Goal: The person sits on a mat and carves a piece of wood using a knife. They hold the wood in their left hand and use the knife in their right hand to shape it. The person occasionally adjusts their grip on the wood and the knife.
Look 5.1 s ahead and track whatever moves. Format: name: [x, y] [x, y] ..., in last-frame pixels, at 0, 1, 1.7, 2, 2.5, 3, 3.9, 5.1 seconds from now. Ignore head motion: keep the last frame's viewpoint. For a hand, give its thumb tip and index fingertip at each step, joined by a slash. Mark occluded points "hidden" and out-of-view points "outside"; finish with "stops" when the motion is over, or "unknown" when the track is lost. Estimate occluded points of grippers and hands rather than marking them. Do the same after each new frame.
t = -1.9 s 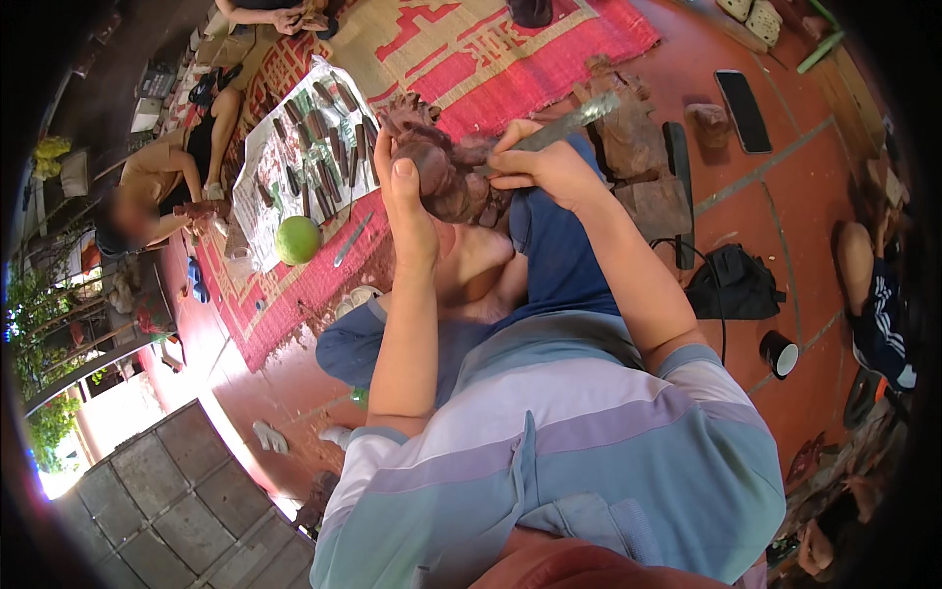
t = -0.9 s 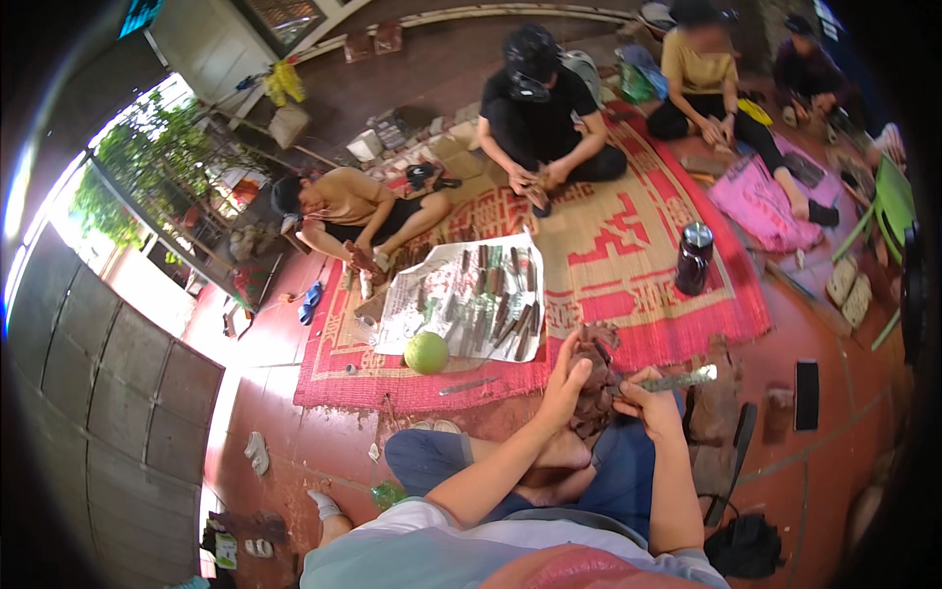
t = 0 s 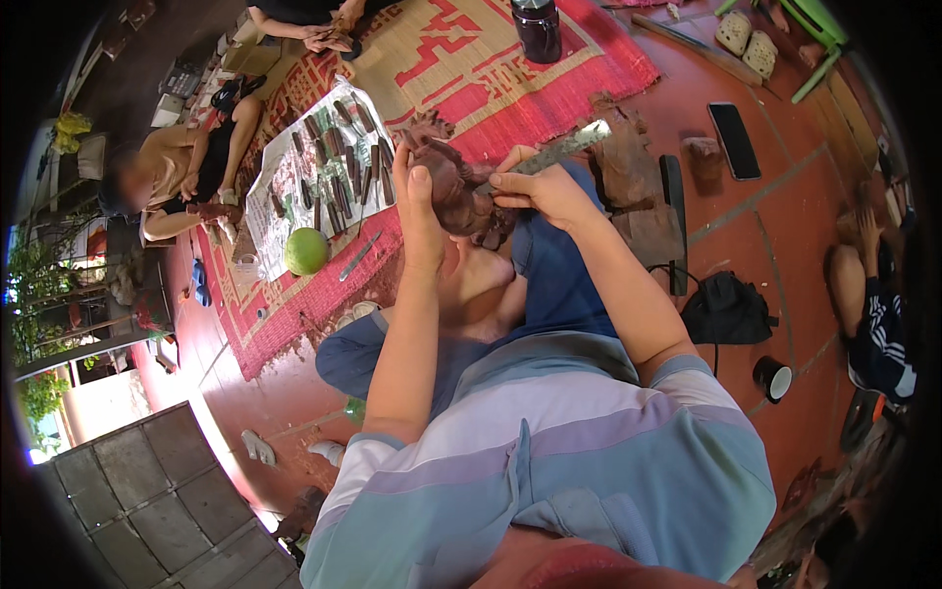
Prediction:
dark reddish-brown wooden figurine: [458, 191] [462, 189] [473, 190] [473, 171] [471, 172] [483, 160] stops
long flat steel carving knife: [548, 156] [569, 176] [642, 202] [605, 208] [573, 184] [505, 189] [475, 183] [415, 124]
left hand: [412, 167]/[404, 145] [449, 213]/[419, 175] [476, 237]/[433, 206] [496, 196]/[443, 150] [493, 208]/[431, 145] [510, 199]/[451, 145] stops
right hand: [496, 179]/[504, 175] [538, 178]/[541, 174] [611, 188]/[612, 187] [598, 191]/[600, 188] [515, 188]/[518, 174] [473, 196]/[461, 196] [455, 194]/[444, 192] [439, 172]/[430, 169]

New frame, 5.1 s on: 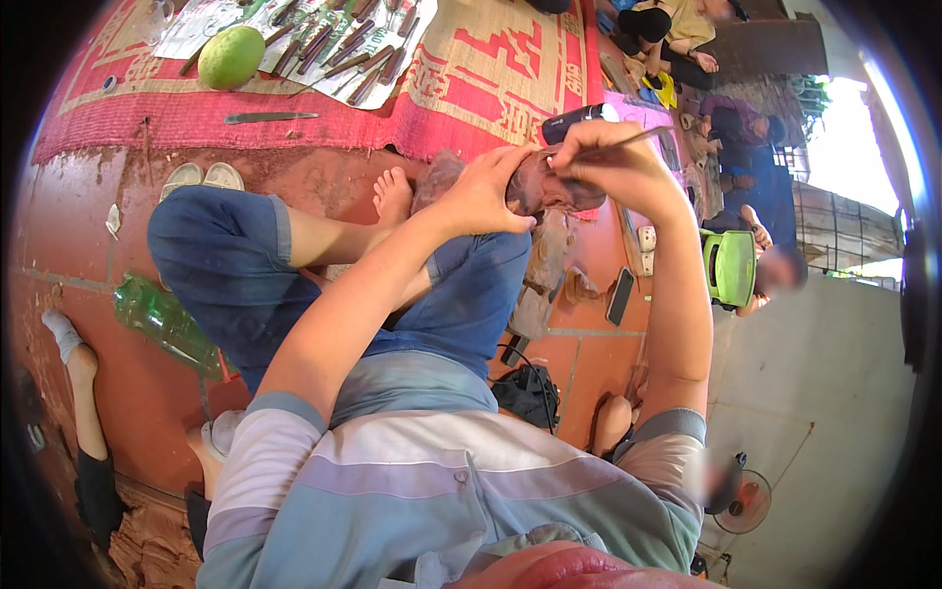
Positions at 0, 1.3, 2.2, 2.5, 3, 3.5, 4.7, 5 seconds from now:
dark reddish-brown wooden figurine: [536, 184] [523, 182] [523, 185] [522, 185] [524, 184] [532, 180] [507, 170] [495, 173]
long flat steel carving knife: [611, 146] [578, 165] [576, 153] [577, 160] [579, 174] [661, 140] [568, 304] [535, 278]
left hand: [527, 223]/[527, 147] [522, 220]/[526, 145] [526, 220]/[527, 144] [527, 220]/[526, 142] [524, 221]/[522, 144] [523, 224]/[517, 142] [523, 210]/[499, 141] [498, 141]/[491, 122]
right hand: [567, 175]/[566, 167] [551, 186]/[553, 178] [543, 187]/[546, 175] [546, 193]/[545, 180] [558, 191]/[557, 184] [603, 133]/[603, 126] [554, 267]/[564, 268] [516, 255]/[540, 256]

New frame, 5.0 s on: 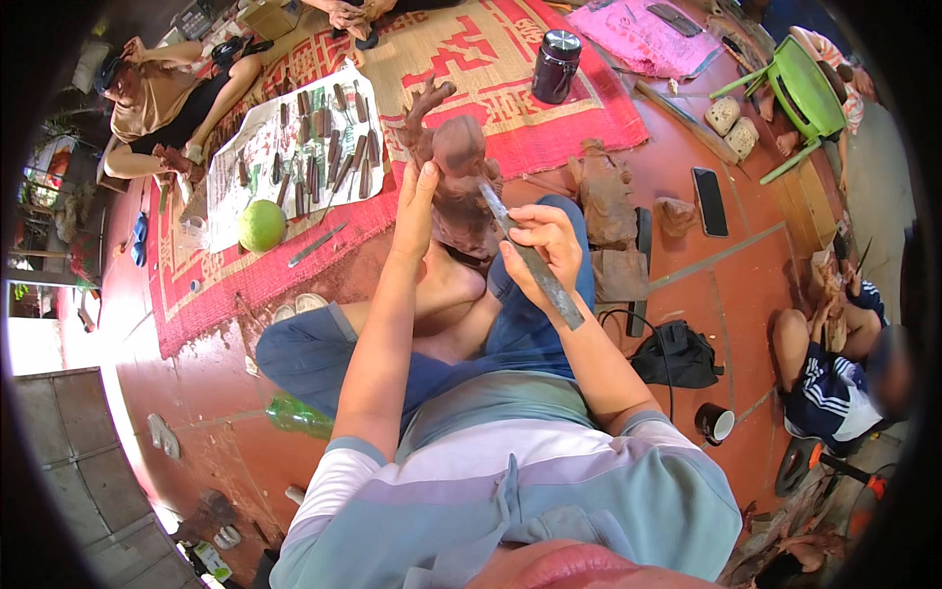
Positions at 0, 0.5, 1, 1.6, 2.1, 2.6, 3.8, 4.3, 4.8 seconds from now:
dark reddish-brown wooden figurine: [461, 184] [446, 180] [445, 176] [441, 176] [442, 174] [446, 183] [452, 177] stops
long flat steel carving knife: [530, 256] [506, 246] [513, 241] [508, 235] [512, 232] [529, 237] [523, 227] [527, 228] [518, 233]
left hand: [427, 164]/[431, 147] [414, 169]/[433, 159] [410, 164]/[431, 155] [409, 169]/[430, 159] [409, 166]/[433, 155] [412, 164]/[429, 152] [408, 152]/[442, 141] stops
right hand: [499, 246]/[515, 234] [477, 229]/[488, 227] [481, 223]/[495, 224] [481, 223]/[493, 223] [486, 222]/[497, 221] [499, 225]/[507, 225] [487, 212]/[501, 209] [491, 210]/[506, 207] [487, 217]/[500, 215]

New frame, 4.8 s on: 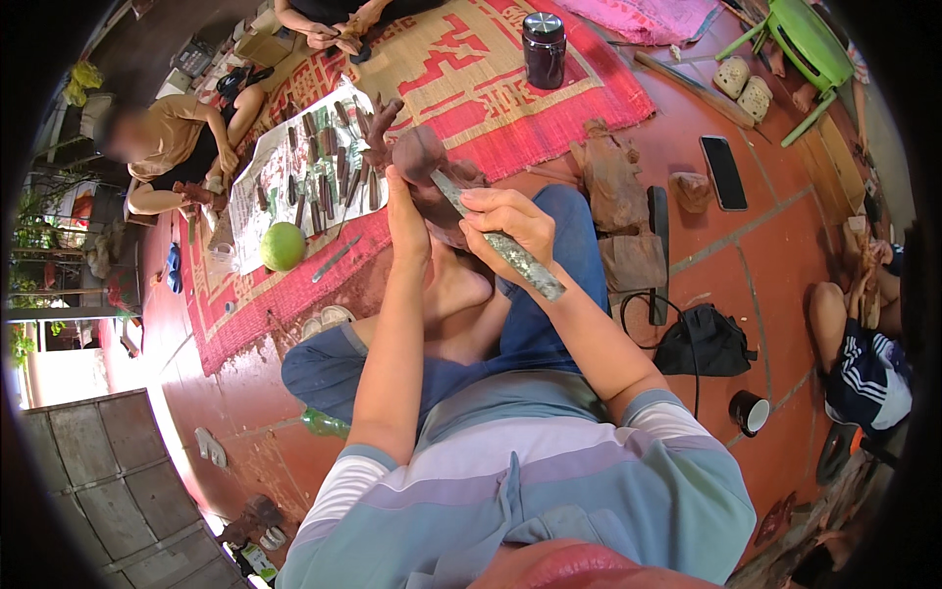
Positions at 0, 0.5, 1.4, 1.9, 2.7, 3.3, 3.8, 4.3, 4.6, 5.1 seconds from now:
long flat steel carving knife: [497, 236] [493, 245] [502, 227] [499, 220] [502, 219] [495, 229] [495, 219] [496, 217] [493, 218] [500, 213]
left hand: [387, 169]/[419, 150] [388, 166]/[419, 150] [386, 171]/[411, 153] [386, 170]/[410, 153] [393, 171]/[414, 154] [398, 160]/[387, 123] stops
right hand: [466, 223]/[474, 220] [463, 229]/[470, 227] [471, 212]/[481, 209] [470, 208]/[480, 204] [472, 214]/[482, 207] [467, 219]/[473, 213] [467, 208]/[471, 202] stops

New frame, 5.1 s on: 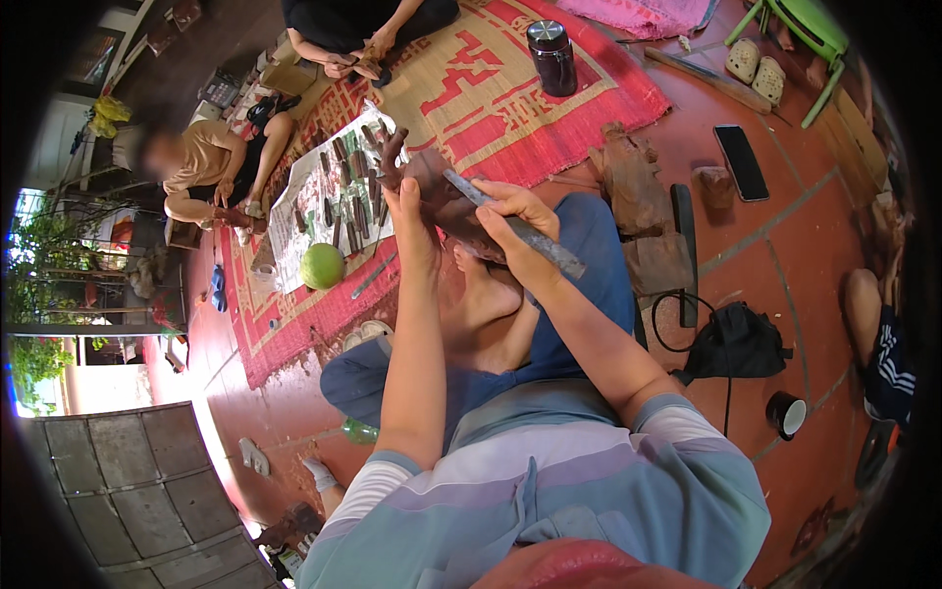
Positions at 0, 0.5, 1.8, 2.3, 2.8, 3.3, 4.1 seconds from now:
long flat steel carving knife: [514, 224] [515, 220] [507, 223] [500, 244] [505, 231] [510, 234] [514, 236]

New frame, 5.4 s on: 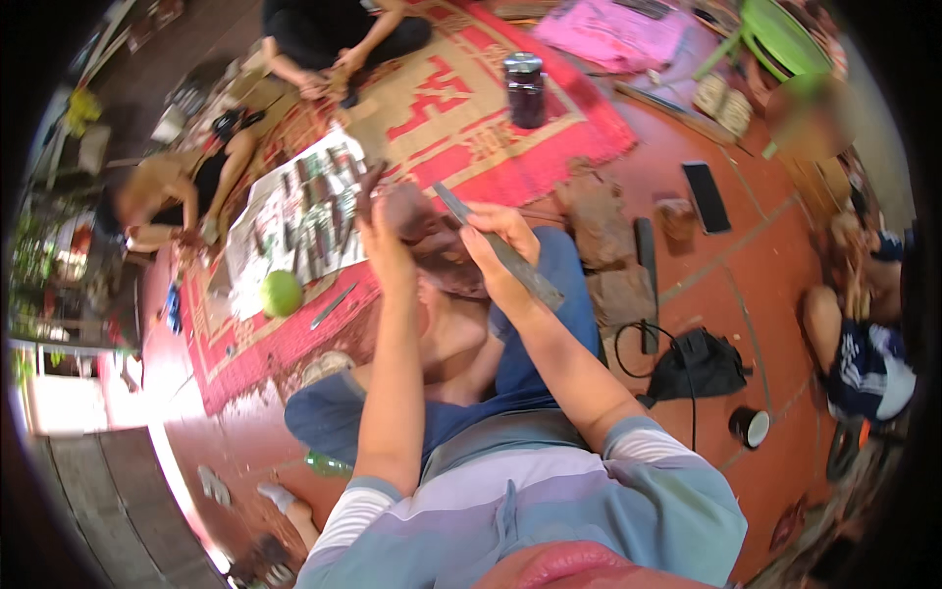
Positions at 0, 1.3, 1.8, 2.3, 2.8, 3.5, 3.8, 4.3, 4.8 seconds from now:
dark reddish-brown wooden figurine: [427, 236] [419, 232] [425, 240] [423, 238] [422, 241] [445, 238] stops
long flat steel carving knife: [499, 247] [495, 280] [497, 253] [496, 253] [491, 238] [519, 197] [533, 195] [533, 196] [533, 206]
left hand: [379, 205]/[376, 188] [376, 205]/[375, 174] [378, 201]/[377, 172] [381, 199]/[369, 171] [374, 208]/[374, 188] [405, 187]/[403, 181] [410, 185]/[392, 180] [401, 192]/[398, 190] [401, 199]/[402, 199]
right hand: [468, 230]/[476, 218] [455, 258]/[459, 252] [451, 232]/[464, 234] [453, 241]/[464, 235] [454, 232]/[462, 227] [504, 192]/[504, 190] [496, 184]/[499, 179] [496, 192]/[507, 193] [481, 200]/[492, 197]

